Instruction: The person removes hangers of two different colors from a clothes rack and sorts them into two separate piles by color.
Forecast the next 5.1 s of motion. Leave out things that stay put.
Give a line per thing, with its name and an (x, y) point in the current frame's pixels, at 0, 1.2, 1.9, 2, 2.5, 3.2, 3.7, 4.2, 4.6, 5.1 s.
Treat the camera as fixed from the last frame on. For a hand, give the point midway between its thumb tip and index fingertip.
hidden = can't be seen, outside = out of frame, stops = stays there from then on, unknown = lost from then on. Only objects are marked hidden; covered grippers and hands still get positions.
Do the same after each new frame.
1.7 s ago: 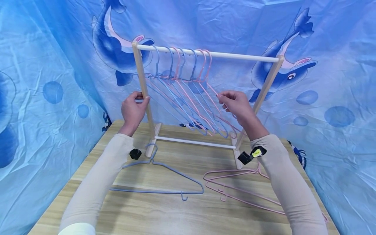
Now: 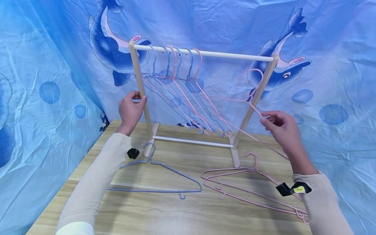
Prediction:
pink hanger: (249, 119) (266, 157) (258, 180) stops
right hand: (260, 117) (283, 158) (275, 177) (274, 178) (270, 179) (267, 182) (265, 165) (250, 132) (229, 108) (210, 99)

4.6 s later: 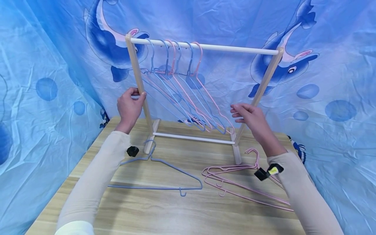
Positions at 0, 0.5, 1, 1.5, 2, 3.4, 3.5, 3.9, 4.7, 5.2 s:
pink hanger: (201, 93) (201, 93) (201, 93) (206, 91) (216, 88) (249, 129) (252, 132) (263, 149) (262, 175) (260, 178)
right hand: (231, 105) (211, 96) (206, 97) (212, 91) (226, 91) (265, 130) (269, 135) (282, 153) (281, 175) (279, 179)

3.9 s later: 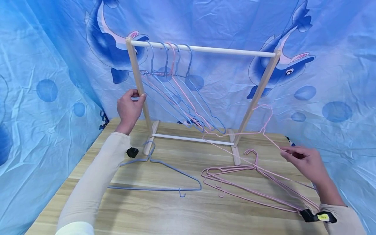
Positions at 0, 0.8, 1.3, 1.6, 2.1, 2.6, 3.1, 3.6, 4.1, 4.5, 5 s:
pink hanger: (261, 149) (260, 175) (258, 178) stops
right hand: (280, 153) (279, 175) (277, 179) (275, 179) (272, 180) (273, 181) (271, 168) (257, 135) (230, 106) (212, 98) (198, 96)

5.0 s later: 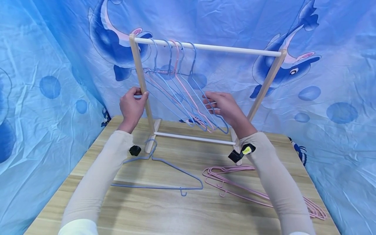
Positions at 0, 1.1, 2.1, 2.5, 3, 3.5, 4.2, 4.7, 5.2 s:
blue hanger: (196, 92) (204, 89) (223, 113) (224, 122) (216, 135) (202, 152) (176, 163) (160, 169) (156, 172)
right hand: (202, 94) (212, 90) (234, 115) (238, 124) (233, 136) (215, 151) (187, 157) (171, 163) (166, 166)

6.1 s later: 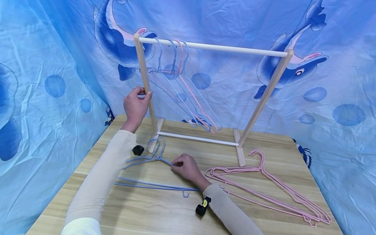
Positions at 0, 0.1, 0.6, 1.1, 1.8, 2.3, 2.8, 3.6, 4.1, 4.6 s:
light blue hanger: (189, 90) (189, 90) (189, 90) (189, 90) (189, 90) (189, 90) (190, 90) (197, 85) (208, 92) (216, 106)
right hand: (167, 168) (167, 168) (178, 163) (206, 150) (213, 110) (199, 92) (195, 91) (206, 87) (222, 94) (230, 107)

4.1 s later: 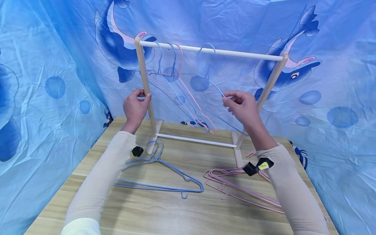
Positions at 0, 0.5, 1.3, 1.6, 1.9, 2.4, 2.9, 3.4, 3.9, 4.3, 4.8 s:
light blue hanger: (207, 94) (215, 108) (216, 128) (214, 136) (207, 144) (191, 157) (168, 164) (157, 171) (157, 172) stops
right hand: (220, 96) (228, 109) (230, 127) (228, 135) (222, 142) (205, 152) (181, 160) (167, 165) stops

